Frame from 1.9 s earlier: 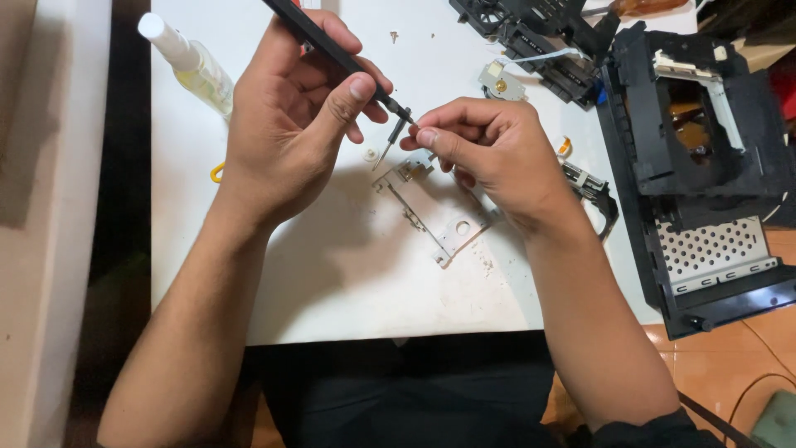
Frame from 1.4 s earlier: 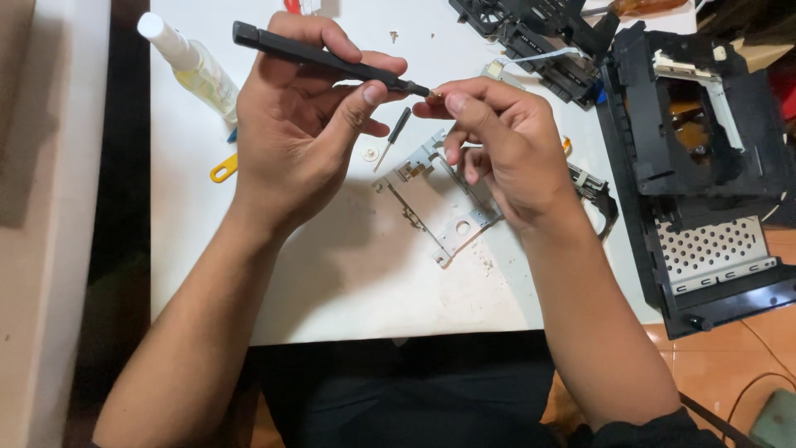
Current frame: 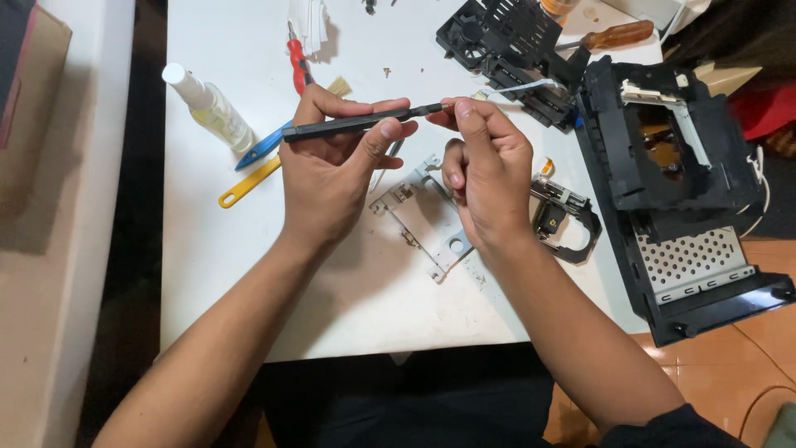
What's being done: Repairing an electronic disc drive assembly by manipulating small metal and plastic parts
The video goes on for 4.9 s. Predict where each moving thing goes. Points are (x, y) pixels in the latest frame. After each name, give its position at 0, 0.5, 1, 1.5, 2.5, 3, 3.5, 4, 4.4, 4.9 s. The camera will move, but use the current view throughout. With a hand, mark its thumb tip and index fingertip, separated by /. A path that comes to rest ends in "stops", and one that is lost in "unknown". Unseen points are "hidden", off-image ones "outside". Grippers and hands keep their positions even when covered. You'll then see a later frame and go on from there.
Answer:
black precision screwdriver: (363, 122) (363, 106) (421, 138) (419, 138) (416, 140) (414, 140) (413, 140) (412, 143) (410, 145) (414, 151)
left hand: (397, 124)/(361, 120) (388, 133)/(380, 114) (419, 170)/(430, 145) (414, 168)/(421, 154) (412, 173)/(414, 160) (413, 173)/(415, 158) (411, 173)/(413, 160) (411, 174)/(410, 163) (414, 176)/(415, 156) (412, 180)/(413, 157)
right hand: (465, 104)/(446, 113) (490, 102)/(463, 90) (427, 146)/(432, 99) (409, 141)/(413, 108) (412, 145)/(411, 117) (412, 149)/(409, 119) (411, 148)/(408, 121) (408, 151)/(408, 121) (401, 153)/(405, 125) (396, 163)/(408, 134)

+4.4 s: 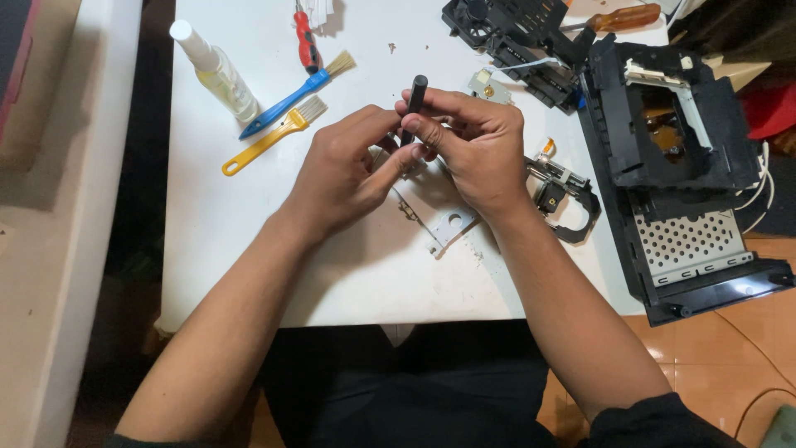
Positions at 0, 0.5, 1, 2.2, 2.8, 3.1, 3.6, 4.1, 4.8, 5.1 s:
black precision screwdriver: (412, 112) (415, 118) (414, 123) (415, 131) (413, 123) (419, 127) (420, 122) (422, 125) (409, 129) (400, 122)
left hand: (414, 144)/(416, 124) (413, 149)/(414, 125) (413, 155)/(414, 136) (408, 159)/(416, 145) (412, 156)/(413, 141) (417, 156)/(415, 144) (415, 153)/(411, 130) (418, 156)/(417, 133) (403, 163)/(416, 94) (404, 145)/(405, 91)
right hand: (402, 119)/(407, 92) (397, 129)/(410, 100) (396, 133)/(404, 114) (408, 136)/(411, 125) (403, 136)/(400, 106) (403, 140)/(420, 114) (403, 136)/(417, 112) (405, 136)/(419, 116) (425, 136)/(414, 122) (428, 166)/(406, 156)

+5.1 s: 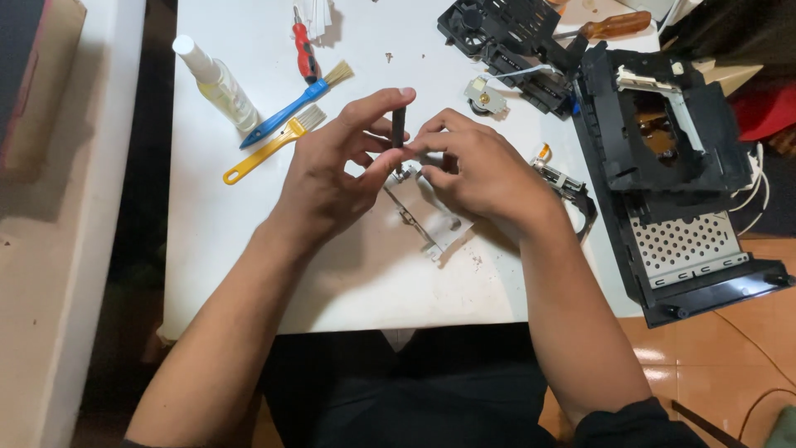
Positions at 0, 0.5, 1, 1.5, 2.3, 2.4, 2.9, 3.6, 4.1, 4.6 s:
black precision screwdriver: (398, 129) (402, 130) (397, 130) (394, 141) (393, 138) (393, 140) (386, 149) (398, 132) (400, 130) (371, 111)
left hand: (402, 152)/(403, 99) (405, 157)/(408, 96) (411, 157)/(404, 94) (421, 159)/(412, 110) (403, 164)/(405, 151) (399, 164)/(407, 153) (399, 162)/(404, 162) (404, 158)/(406, 159) (399, 160)/(406, 159) (376, 136)/(371, 106)
right hand: (426, 172)/(405, 162) (426, 169)/(413, 166) (427, 169)/(410, 164) (419, 166)/(409, 162) (439, 103)/(404, 72) (409, 129)/(380, 97) (387, 142)/(395, 124) (399, 125)/(395, 102) (392, 125)/(401, 102) (407, 204)/(437, 127)

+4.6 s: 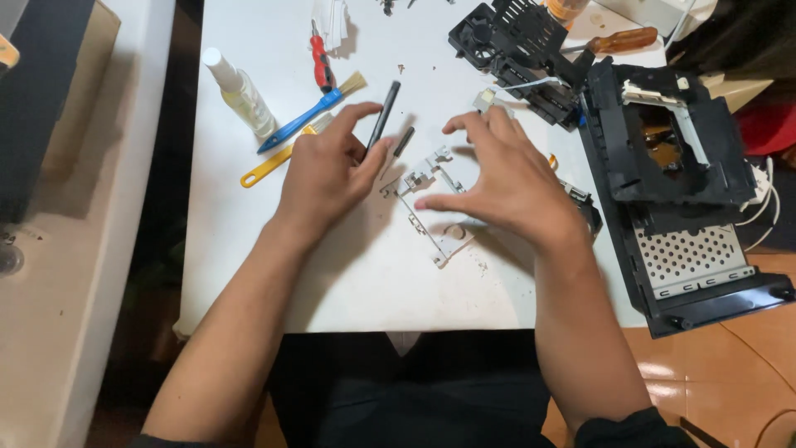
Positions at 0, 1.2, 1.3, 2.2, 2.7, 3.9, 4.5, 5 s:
black precision screwdriver: (382, 121) (369, 111) stops
silver metal chassis frame: (437, 207) (435, 147) (439, 147) (451, 137) (486, 124) (444, 139) (437, 141) (437, 143)
small white plastic gear: hidden hidden hidden hidden (385, 165) (393, 135) stops
left hand: (386, 144)/(381, 115) (395, 148)/(398, 138) (397, 153)/(400, 139) (384, 133)/(391, 169) (382, 177)/(382, 165) (394, 140)/(379, 127) (389, 135)/(381, 111) (387, 133)/(375, 123)
right hand: (414, 210)/(444, 137) (412, 151)/(419, 140) (429, 130)/(451, 134) (468, 112)/(455, 95) (528, 92)/(519, 105) (481, 127)/(469, 142) (471, 132)/(455, 148) (476, 142)/(460, 155)

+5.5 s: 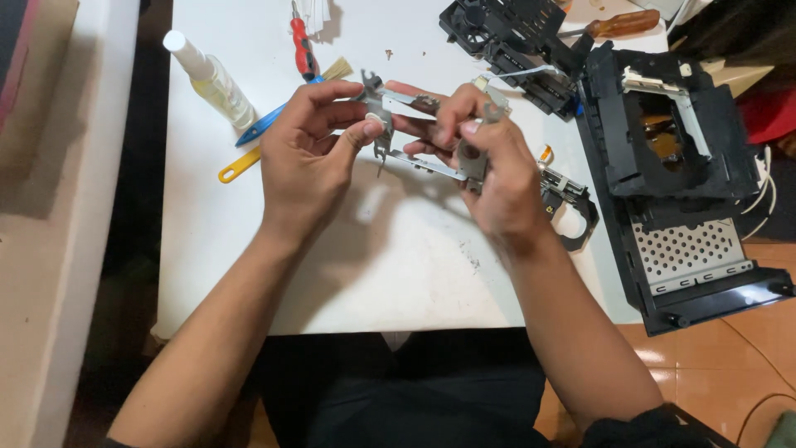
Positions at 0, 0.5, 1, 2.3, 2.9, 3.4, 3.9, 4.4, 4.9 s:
silver metal chassis frame: (430, 131) (436, 127) (428, 132) (416, 139) (411, 145) (405, 152) (430, 137) stops
left hand: (376, 122)/(358, 92) (368, 110)/(366, 104) (369, 117)/(369, 118) (351, 119)/(358, 124) (354, 119)/(357, 125) (356, 120)/(357, 127) (365, 117)/(368, 95) (373, 120)/(376, 96) (373, 120)/(373, 112)
right hand: (467, 128)/(443, 139) (483, 115)/(464, 126) (460, 128)/(443, 141) (457, 170)/(443, 195) (454, 188)/(438, 202) (449, 193)/(433, 205) (467, 160)/(457, 173) (482, 118)/(467, 133) (482, 122)/(465, 137)

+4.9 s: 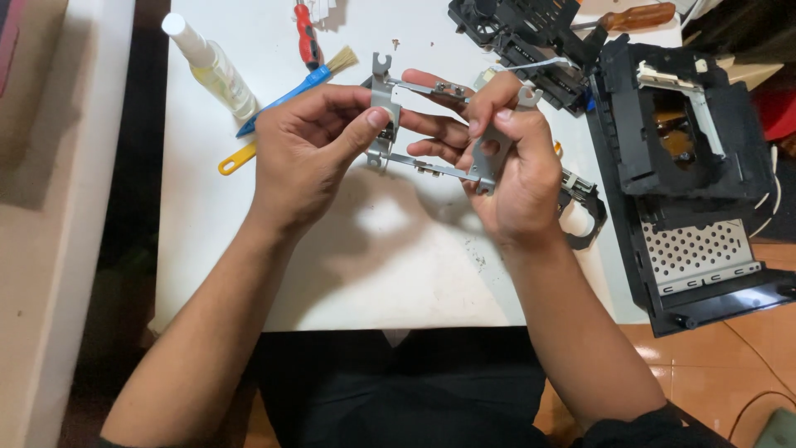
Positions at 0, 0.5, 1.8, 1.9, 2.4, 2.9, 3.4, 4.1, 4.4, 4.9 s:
silver metal chassis frame: (440, 127) (444, 128) (448, 132) (446, 132) (443, 133) (453, 135) (462, 128) (455, 132) (447, 138) (456, 145)
small white plastic gear: (383, 116) (384, 114) (385, 121) (387, 126) (385, 122) (390, 126) (386, 106) (398, 118) (390, 128) (390, 132)
left hand: (382, 113)/(382, 105) (380, 113)/(380, 108) (379, 117)/(368, 112) (357, 100)/(366, 108) (381, 120)/(373, 124) (382, 122)/(381, 125) (371, 117)/(371, 110) (387, 120)/(387, 112) (389, 132)/(371, 121) (371, 128)/(370, 126)
right hand: (497, 118)/(478, 132) (498, 107)/(486, 124) (499, 108)/(472, 112) (507, 101)/(472, 112) (475, 111)/(468, 109) (487, 98)/(480, 114) (515, 95)/(512, 112) (492, 121)/(485, 122) (485, 141)/(468, 151) (456, 142)/(458, 114)

